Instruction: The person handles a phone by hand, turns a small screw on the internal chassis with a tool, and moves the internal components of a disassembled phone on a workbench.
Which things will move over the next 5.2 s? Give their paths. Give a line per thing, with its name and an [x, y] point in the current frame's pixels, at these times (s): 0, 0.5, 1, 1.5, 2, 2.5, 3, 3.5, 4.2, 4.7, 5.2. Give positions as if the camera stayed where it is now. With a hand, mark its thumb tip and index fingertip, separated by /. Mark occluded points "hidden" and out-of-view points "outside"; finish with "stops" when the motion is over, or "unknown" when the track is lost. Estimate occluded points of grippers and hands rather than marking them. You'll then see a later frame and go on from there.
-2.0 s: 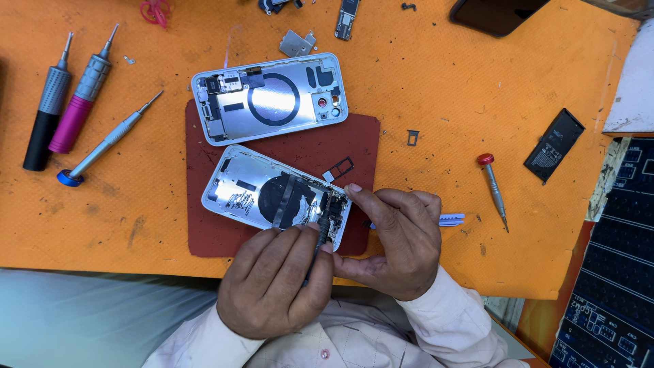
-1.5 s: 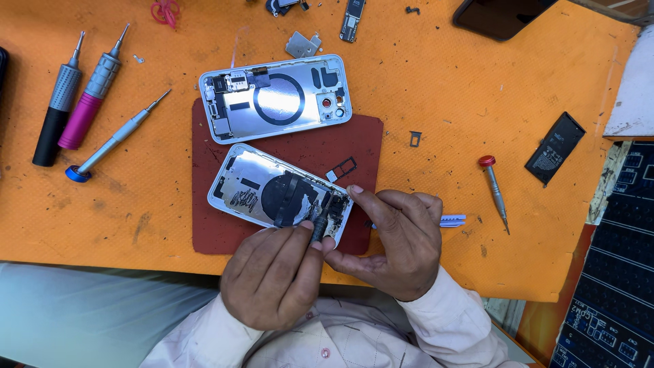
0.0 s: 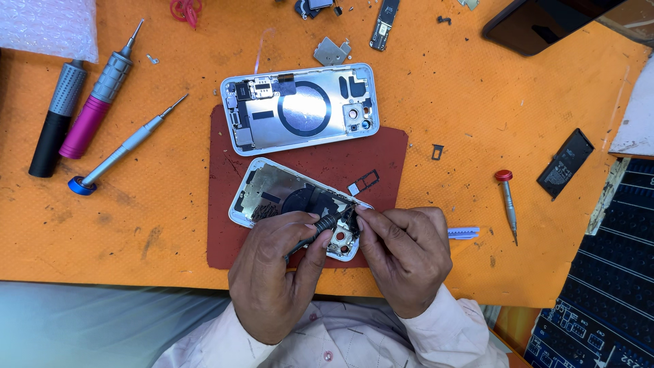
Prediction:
dark grey precision screwdriver: [319, 227] [318, 228] [319, 230] [316, 231] [317, 236] [316, 240] [306, 246] [300, 246] [310, 246] [331, 251] [336, 243]
left hand: [328, 238]/[307, 225] [328, 239]/[306, 230] [330, 240]/[307, 231] [327, 240]/[304, 231] [323, 244]/[298, 233] [322, 244]/[297, 235] [312, 249]/[291, 237] [309, 250]/[285, 241] [314, 254]/[289, 263] [338, 268]/[331, 267] [341, 270]/[339, 260]
right hand: [362, 221]/[365, 207] [362, 221]/[366, 208] [362, 221]/[366, 208] [363, 224]/[369, 212] [363, 226]/[375, 206] [366, 227]/[375, 217] [444, 214]/[453, 207] [465, 185]/[470, 174] [342, 272]/[381, 219] [347, 261]/[384, 212] [344, 262]/[383, 214]

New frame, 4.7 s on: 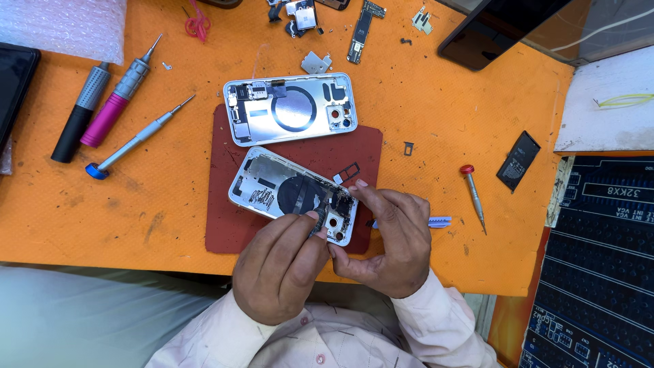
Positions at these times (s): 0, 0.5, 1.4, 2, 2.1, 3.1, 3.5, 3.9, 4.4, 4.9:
dark grey precision screwdriver: [319, 219] [323, 214] [328, 214] [323, 213] [335, 216] hidden hidden hidden hidden hidden
left hand: [325, 238]/[319, 228] [329, 243]/[326, 225] [336, 247]/[338, 223] [334, 234]/[330, 217] [331, 246]/[334, 225] [329, 250]/[336, 229] [334, 237]/[331, 224] [329, 246]/[333, 228] [330, 243]/[331, 228] [315, 243]/[313, 240]

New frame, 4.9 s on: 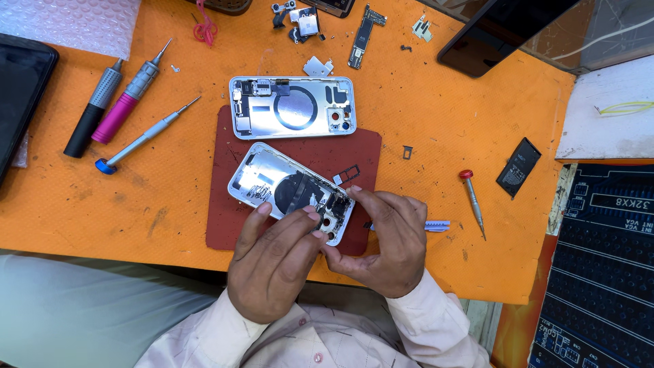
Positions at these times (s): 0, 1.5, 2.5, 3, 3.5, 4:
dark grey precision screwdriver: hidden [283, 229] [248, 200] [263, 198] [175, 180] [179, 182]
left hand: [315, 239]/[312, 234] [289, 228]/[267, 218] [250, 209]/[235, 208] [254, 209]/[248, 204] [180, 191]/[168, 191] [172, 208]/[154, 202]
right hand: [325, 237]/[356, 191] [435, 181]/[439, 173] [419, 171]/[419, 159] [418, 171]/[419, 158] [476, 184]/[492, 176] unknown

